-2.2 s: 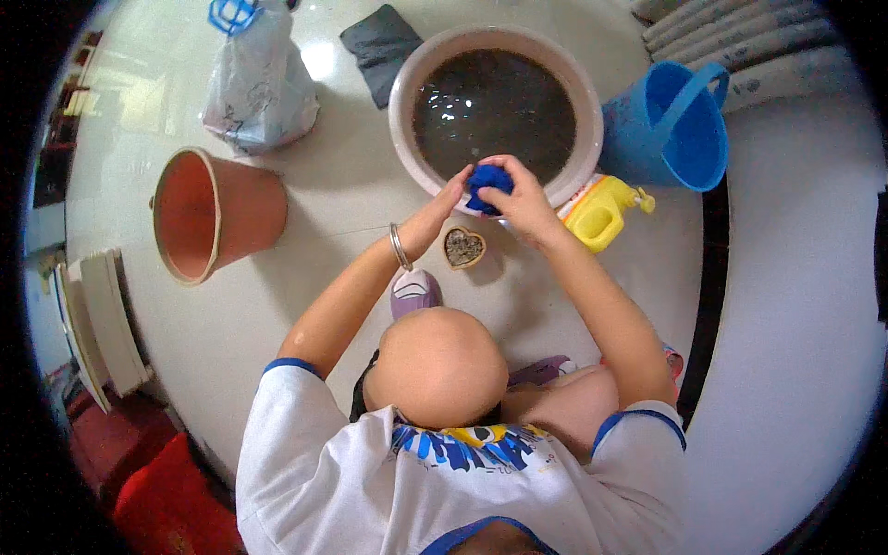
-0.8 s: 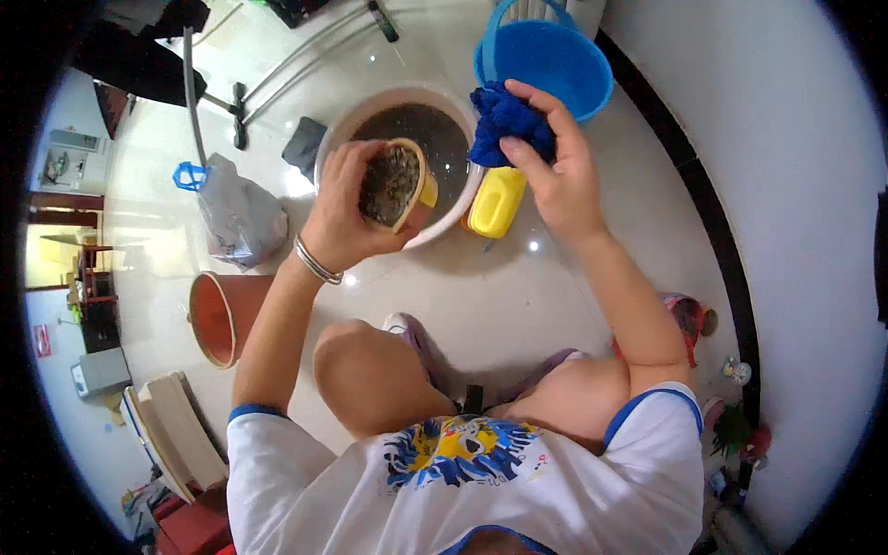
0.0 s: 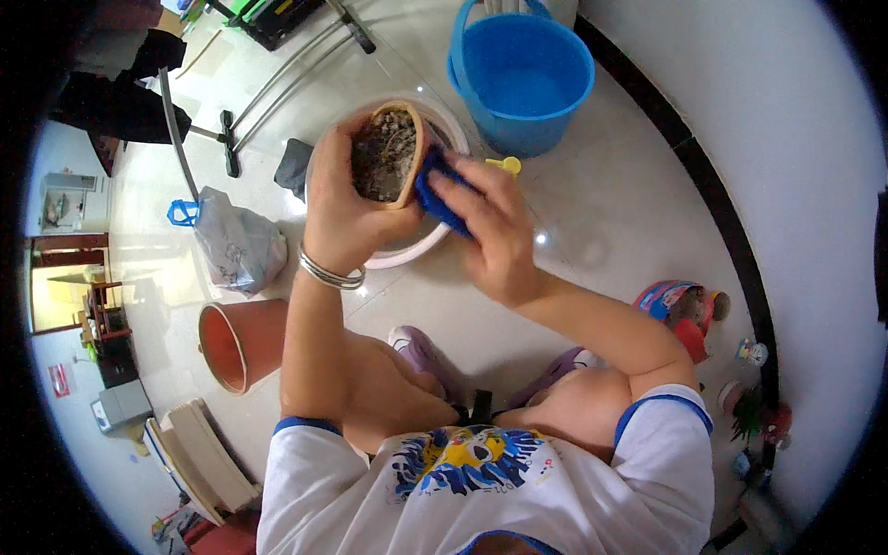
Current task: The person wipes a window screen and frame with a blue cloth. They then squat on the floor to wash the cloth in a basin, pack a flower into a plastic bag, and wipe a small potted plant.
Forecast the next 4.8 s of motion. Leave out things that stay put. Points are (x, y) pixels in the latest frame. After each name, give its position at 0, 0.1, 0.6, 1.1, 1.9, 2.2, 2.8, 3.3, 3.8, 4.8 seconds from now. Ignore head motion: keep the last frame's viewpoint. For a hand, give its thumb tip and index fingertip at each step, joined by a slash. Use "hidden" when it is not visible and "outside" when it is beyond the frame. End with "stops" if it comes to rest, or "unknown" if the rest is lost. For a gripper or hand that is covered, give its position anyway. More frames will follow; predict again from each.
heart-shaped flower pot: (390, 155) (382, 161) (361, 162) (382, 175) (400, 100) (395, 106) (368, 122) (336, 131) (353, 128) (405, 110)
blue cloth: (438, 190) (433, 188) (411, 201) (445, 172) (488, 138) (491, 150) (478, 125) (449, 130) (478, 91) (495, 123)
left hand: (421, 194)/(375, 128) (412, 203)/(367, 124) (392, 215)/(350, 132) (392, 239)/(349, 127) (466, 196)/(332, 93) (477, 182)/(333, 89) (445, 200)/(334, 80) (386, 218)/(308, 91) (401, 221)/(316, 92) (457, 180)/(379, 90)
right hand: (470, 205)/(445, 169) (464, 208)/(435, 171) (438, 211)/(409, 174) (433, 179)/(420, 139) (427, 171)/(466, 91) (446, 172)/(468, 95) (483, 156)/(465, 95) (462, 162)/(440, 99) (474, 144)/(468, 57) (463, 148)/(487, 84)

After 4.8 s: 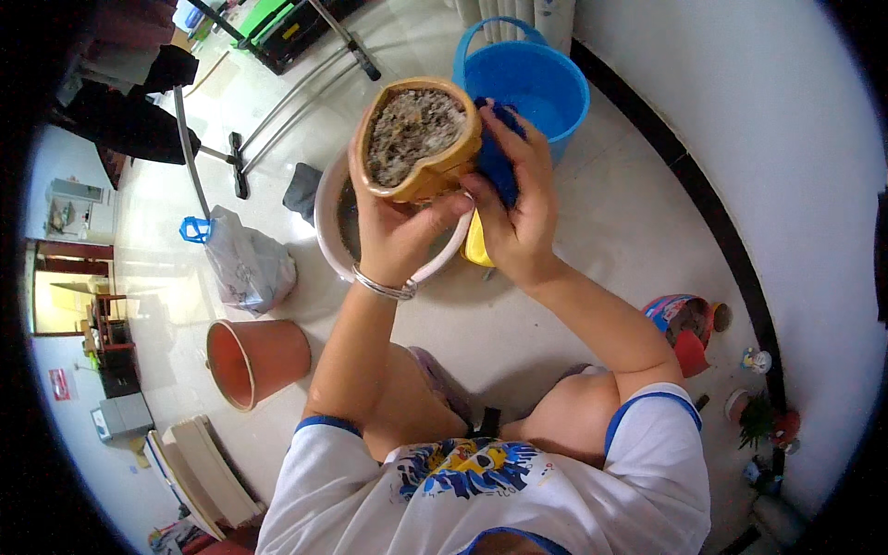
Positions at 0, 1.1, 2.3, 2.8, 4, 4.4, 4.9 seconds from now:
heart-shaped flower pot: (419, 140) (356, 137) (384, 148) (376, 148) (419, 162) (432, 128) (413, 156)
blue cloth: (497, 150) (473, 153) (450, 178) (446, 177) (492, 184) (515, 160) (492, 142)
left hand: (464, 202)/(391, 120) (387, 182)/(337, 122) (416, 241)/(360, 127) (413, 238)/(348, 126) (449, 247)/(364, 110) (464, 228)/(397, 95) (433, 243)/(363, 114)
right hand: (469, 174)/(488, 115) (476, 188)/(465, 136) (425, 255)/(410, 190) (420, 247)/(411, 185) (484, 178)/(476, 112) (508, 177)/(511, 119) (495, 164)/(491, 94)

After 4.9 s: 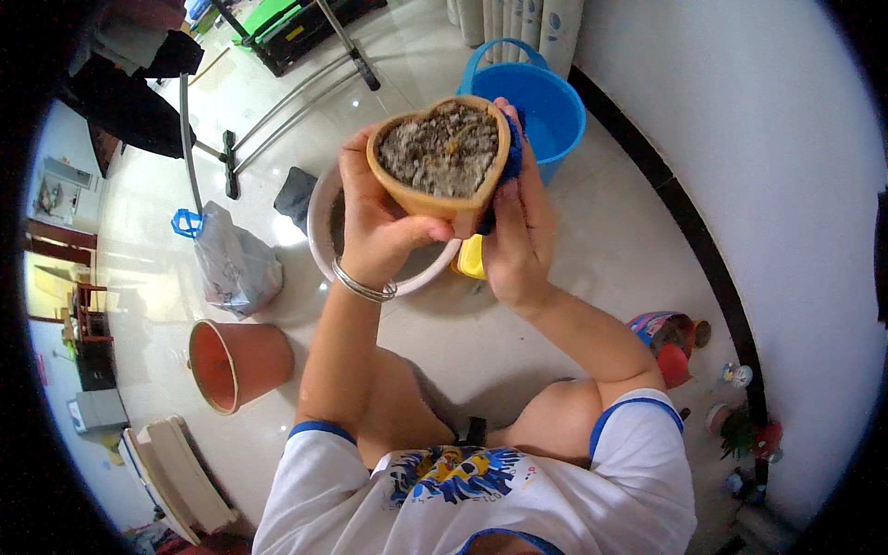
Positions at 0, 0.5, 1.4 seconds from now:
heart-shaped flower pot: (438, 162) (416, 149) (409, 143)
blue cloth: (509, 155) (484, 151) (483, 159)
left hand: (455, 243)/(389, 118) (456, 226)/(403, 120) (464, 216)/(401, 117)
right hand: (511, 176)/(511, 113) (482, 177)/(492, 109) (461, 180)/(478, 172)

